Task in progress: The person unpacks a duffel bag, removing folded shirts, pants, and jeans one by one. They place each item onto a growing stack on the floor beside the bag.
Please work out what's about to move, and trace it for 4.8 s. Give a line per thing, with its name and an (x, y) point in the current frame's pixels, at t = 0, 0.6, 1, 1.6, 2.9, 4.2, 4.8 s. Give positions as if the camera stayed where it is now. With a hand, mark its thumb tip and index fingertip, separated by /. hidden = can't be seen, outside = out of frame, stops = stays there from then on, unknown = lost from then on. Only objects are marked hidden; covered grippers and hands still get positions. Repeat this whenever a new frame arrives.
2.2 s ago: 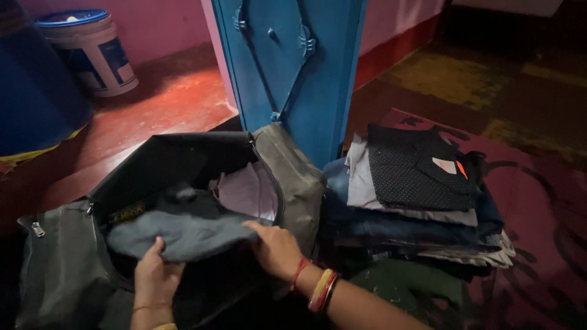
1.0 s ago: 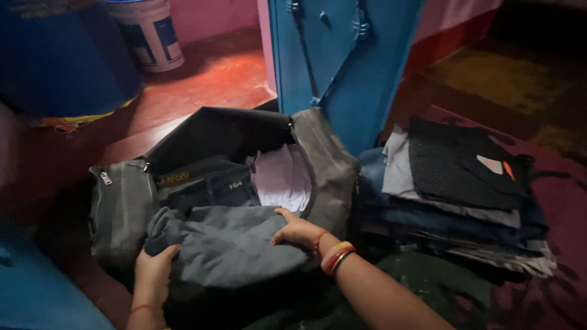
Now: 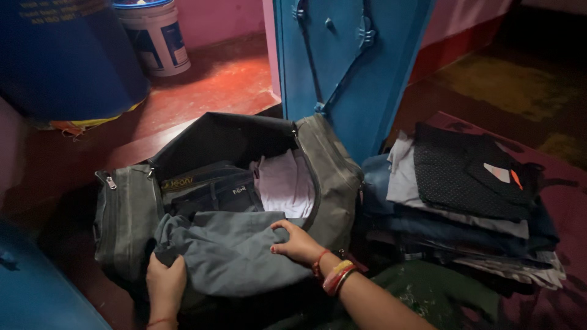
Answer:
folded gray pants: (231, 252) (237, 219) (303, 165) (473, 140) (546, 126) (473, 167) (475, 181)
left hand: (179, 254)/(169, 248) (170, 209)/(161, 203) (231, 144)/(216, 128) (388, 111)/(381, 87) (476, 107)/(463, 76) (437, 191)/(410, 166) (440, 187)/(419, 158)
right hand: (271, 250)/(271, 229) (283, 206)/(276, 187) (352, 156)/(340, 128) (514, 140)/(506, 109) outside (469, 184)/(491, 157) (461, 180)/(495, 150)

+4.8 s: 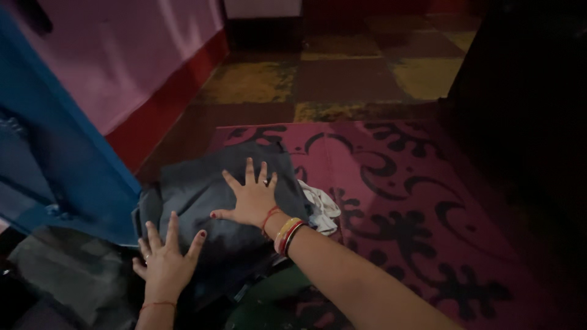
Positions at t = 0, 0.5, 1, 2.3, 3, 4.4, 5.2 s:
left hand: (205, 233)/(173, 215) (60, 312)/(5, 292) outside outside outside outside outside
right hand: (212, 218)/(225, 171) (61, 320)/(63, 250) outside outside outside outside outside

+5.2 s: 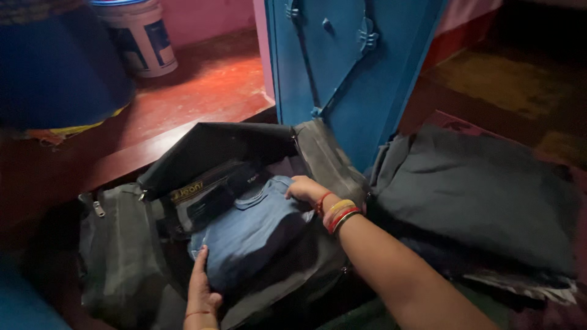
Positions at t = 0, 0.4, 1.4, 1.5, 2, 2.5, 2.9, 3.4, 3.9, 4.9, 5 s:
folded blue jeans: (246, 229) (241, 227) (241, 243) (246, 250) (263, 266) (268, 268) (268, 266) (266, 264) (261, 253) (426, 216) (456, 214)
left hand: (205, 248)/(218, 246) (187, 243)/(211, 232) (215, 252)/(217, 249) (215, 264)/(219, 260) (217, 285)/(223, 283) (226, 277)/(228, 272) (227, 281)/(226, 274) (223, 282)/(222, 276) (215, 267)/(211, 253) (381, 211)/(349, 156) (414, 204)/(381, 148)
right hand: (286, 195)/(286, 192) (289, 187)/(288, 189) (288, 197)/(278, 173) (298, 207)/(287, 183) (292, 230)/(309, 228) (302, 253)/(318, 214) (304, 251)/(322, 238) (311, 237)/(317, 234) (321, 216)/(323, 210) (521, 180)/(525, 162) (552, 178)/(563, 160)

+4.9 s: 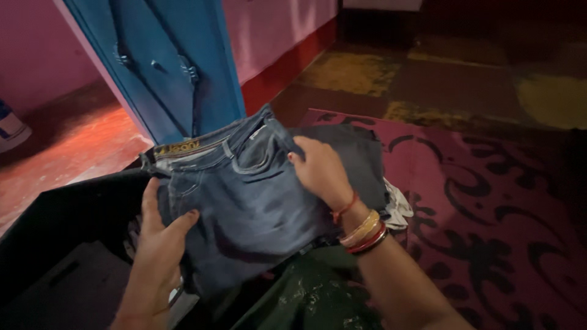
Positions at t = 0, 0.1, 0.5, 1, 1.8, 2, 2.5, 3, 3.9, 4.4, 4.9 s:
folded blue jeans: (246, 204) (263, 194) (288, 171) (299, 153) (310, 159) (312, 160) (317, 168) (315, 163) (310, 166) (320, 164) (340, 167)
left hand: (193, 215)/(159, 179) (214, 200)/(182, 164) (258, 167)/(236, 133) (278, 148)/(266, 114) (280, 155)/(264, 131) (281, 164)/(266, 147) (315, 170)/(299, 152) (295, 175)/(283, 161) (283, 200)/(270, 172) (305, 188)/(295, 164) (233, 202)/(214, 175)
right hand: (290, 154)/(293, 141) (310, 147)/(315, 132) (347, 132)/(351, 124) (377, 124)/(381, 123) (373, 136)/(383, 121) (363, 141)/(379, 124) (322, 160)/(335, 133) (322, 161)/(335, 137) (308, 165)/(323, 138) (307, 169)/(322, 142) (229, 192)/(238, 159)

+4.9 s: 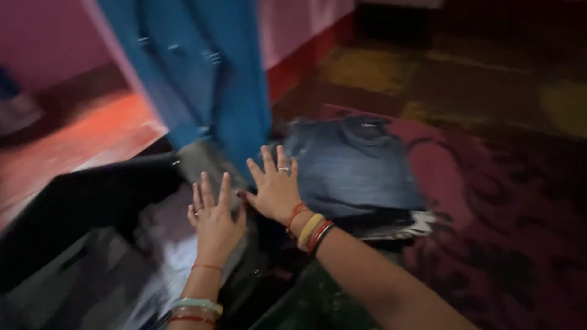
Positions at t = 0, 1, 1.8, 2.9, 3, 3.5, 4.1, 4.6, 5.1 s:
folded white shirt: (174, 238) (174, 238) (180, 230) (166, 247) (163, 250) (112, 281) (105, 319) (116, 323) outside
left hand: (244, 206)/(225, 176) (186, 295)/(166, 270) (191, 292)/(171, 272) (152, 269)/(149, 262) (149, 269)/(144, 261) (91, 284)/(41, 274) outside (47, 329)/(47, 298) (23, 319)/(32, 289)
right hand: (240, 194)/(250, 160) (185, 292)/(174, 248) (193, 262)/(185, 243) (191, 265)/(181, 242) (187, 264)/(182, 244) (162, 260)/(156, 255) (111, 277)/(85, 271) (133, 272)/(118, 266) (135, 256)/(109, 250)

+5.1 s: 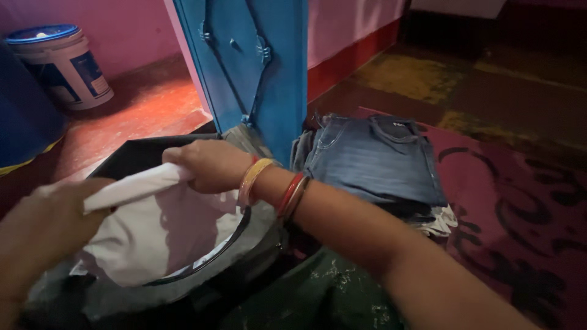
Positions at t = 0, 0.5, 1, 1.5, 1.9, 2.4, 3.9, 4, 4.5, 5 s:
folded white shirt: (156, 225) (195, 192) (273, 188) (315, 66) (363, 109) (371, 125) (377, 155) stops
left hand: (118, 204)/(123, 188) (153, 168)/(160, 151) (233, 179)/(234, 171) (306, 28)/(317, 11) (347, 120)/(364, 113) (344, 124)/(366, 109) (272, 175)/(258, 152) (241, 189)/(224, 166) (206, 254)/(187, 244) (224, 262)/(201, 255)
right hand: (193, 179)/(176, 171) (239, 148)/(215, 133) (325, 167)/(300, 153) (389, 35)/(376, 3) (405, 126)/(396, 108) (402, 134)/(397, 117) (287, 165)/(293, 132) (257, 181)/(258, 145) (212, 254)/(199, 215) (223, 263)/(210, 222)

